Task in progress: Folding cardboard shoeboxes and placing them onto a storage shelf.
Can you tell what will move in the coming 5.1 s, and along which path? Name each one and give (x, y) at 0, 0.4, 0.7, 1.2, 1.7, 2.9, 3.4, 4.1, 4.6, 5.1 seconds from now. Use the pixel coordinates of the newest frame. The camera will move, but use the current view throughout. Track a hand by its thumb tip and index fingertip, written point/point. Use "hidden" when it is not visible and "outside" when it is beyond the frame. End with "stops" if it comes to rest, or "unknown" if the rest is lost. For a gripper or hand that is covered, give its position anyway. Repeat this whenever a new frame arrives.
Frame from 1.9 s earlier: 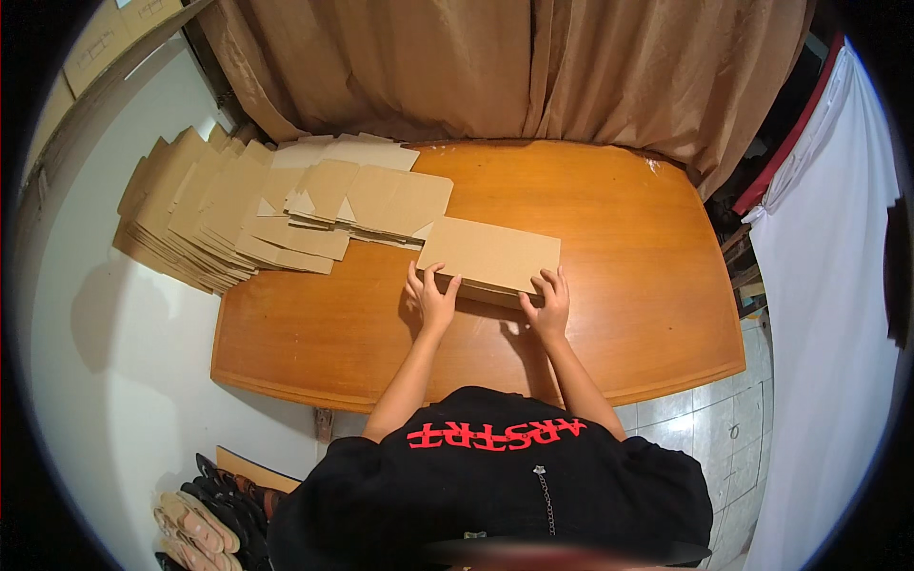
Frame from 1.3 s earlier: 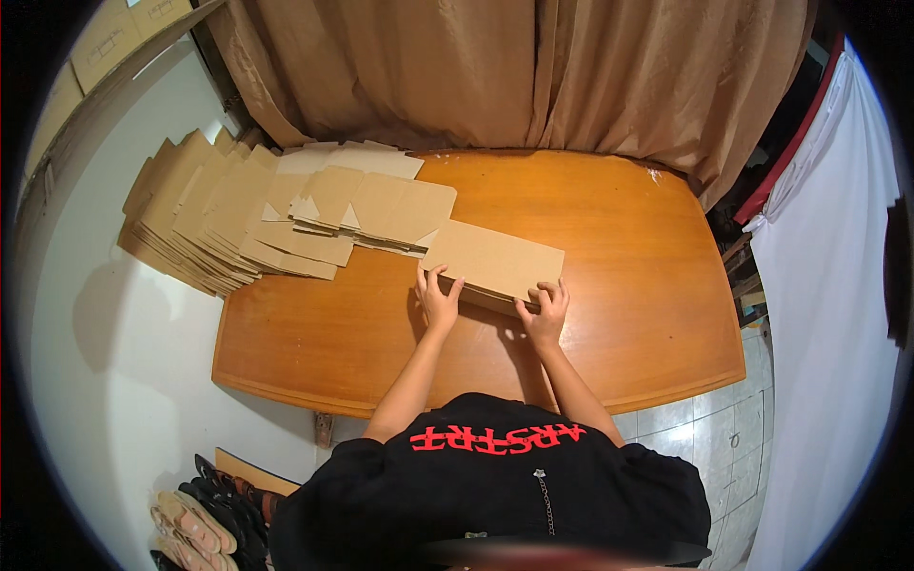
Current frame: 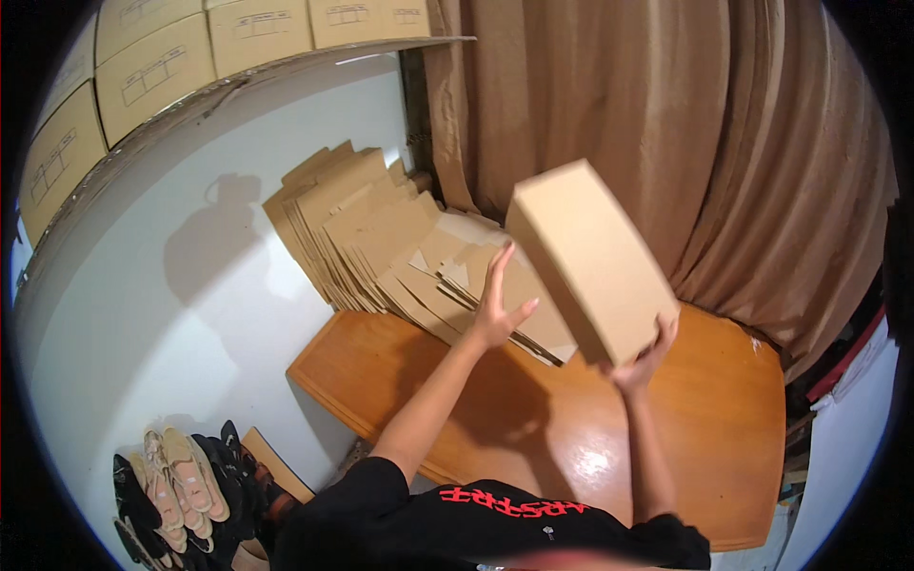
closed brown cardboard shoebox: (590, 264) outside outside outside hidden hidden hidden hidden hidden hidden
foldable brown cardboard shoebox blank: (503, 297) (503, 297) (503, 297) (503, 297) (503, 297) (503, 297) (533, 305) (526, 312) (534, 339) (611, 365)
left hand: (535, 302)/(514, 250) (426, 145)/(411, 107) (402, 90)/(392, 54) (381, 73)/(366, 35) (379, 75)/(365, 38) (537, 356)/(529, 353) (539, 355)/(534, 351) (527, 345)/(530, 347) (516, 335)/(534, 336) (596, 377)/(598, 375)
right hand: (597, 364)/(665, 315) outside outside outside outside (558, 354)/(572, 354) (562, 358)/(566, 366) (567, 376)/(562, 382) (558, 424)/(551, 430) (579, 439)/(633, 417)

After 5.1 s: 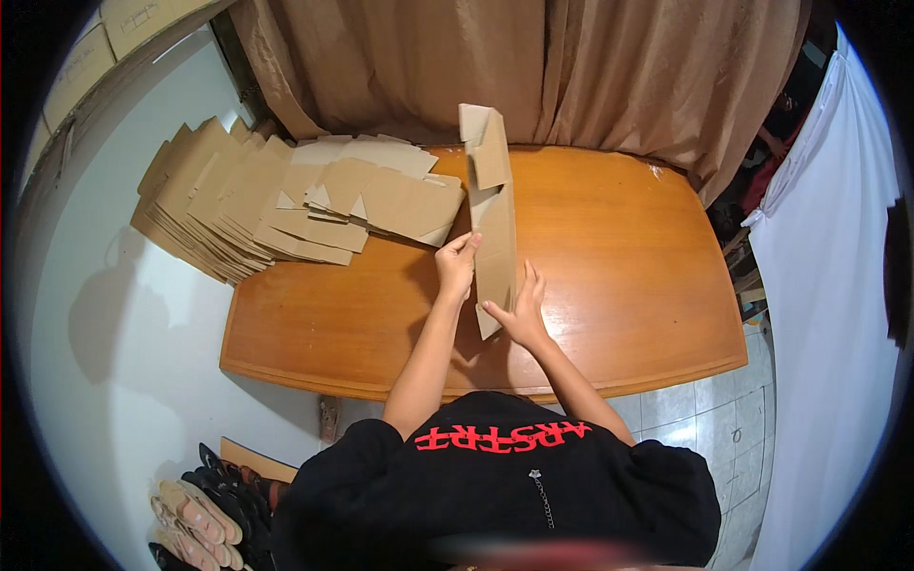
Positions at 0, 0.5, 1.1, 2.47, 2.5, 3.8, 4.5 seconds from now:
foldable brown cardboard shoebox blank: (490, 221) (555, 214) (569, 233) (532, 277) (532, 277) (528, 292) (531, 290)
left hand: (475, 236)/(479, 235) (524, 241)/(531, 247) (491, 205)/(487, 205) (481, 282)/(476, 267) (481, 284)/(473, 266) (494, 316)/(469, 261) (514, 338)/(492, 273)
right hand: (486, 304)/(533, 264) (548, 283)/(576, 254) (620, 284)/(654, 272) (613, 291)/(613, 268) (615, 293)/(614, 270) (590, 301)/(585, 276) (602, 277)/(600, 269)

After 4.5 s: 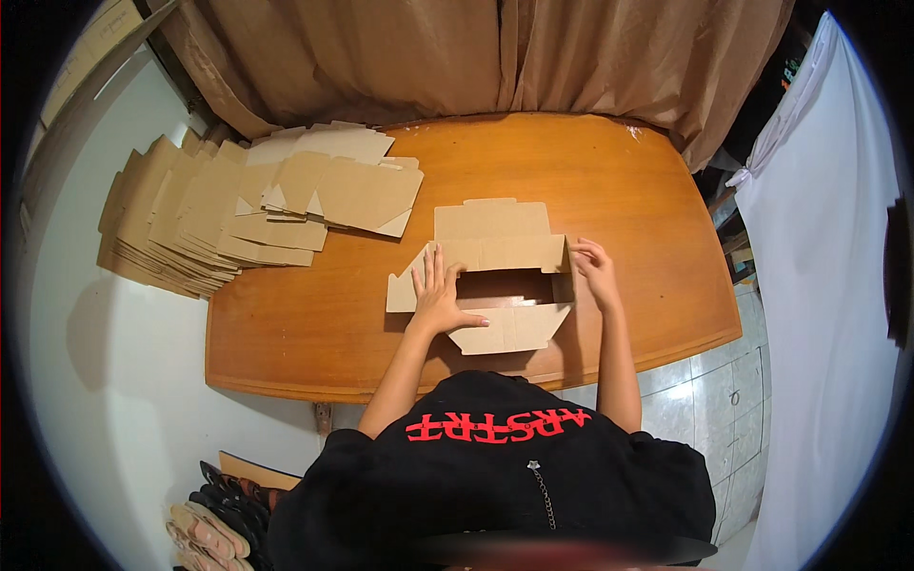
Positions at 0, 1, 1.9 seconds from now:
left hand: (486, 328)/(457, 259) (413, 268)/(403, 261) (479, 351)/(479, 307)
right hand: (577, 255)/(575, 247) (527, 274)/(562, 237) (526, 270)/(563, 236)

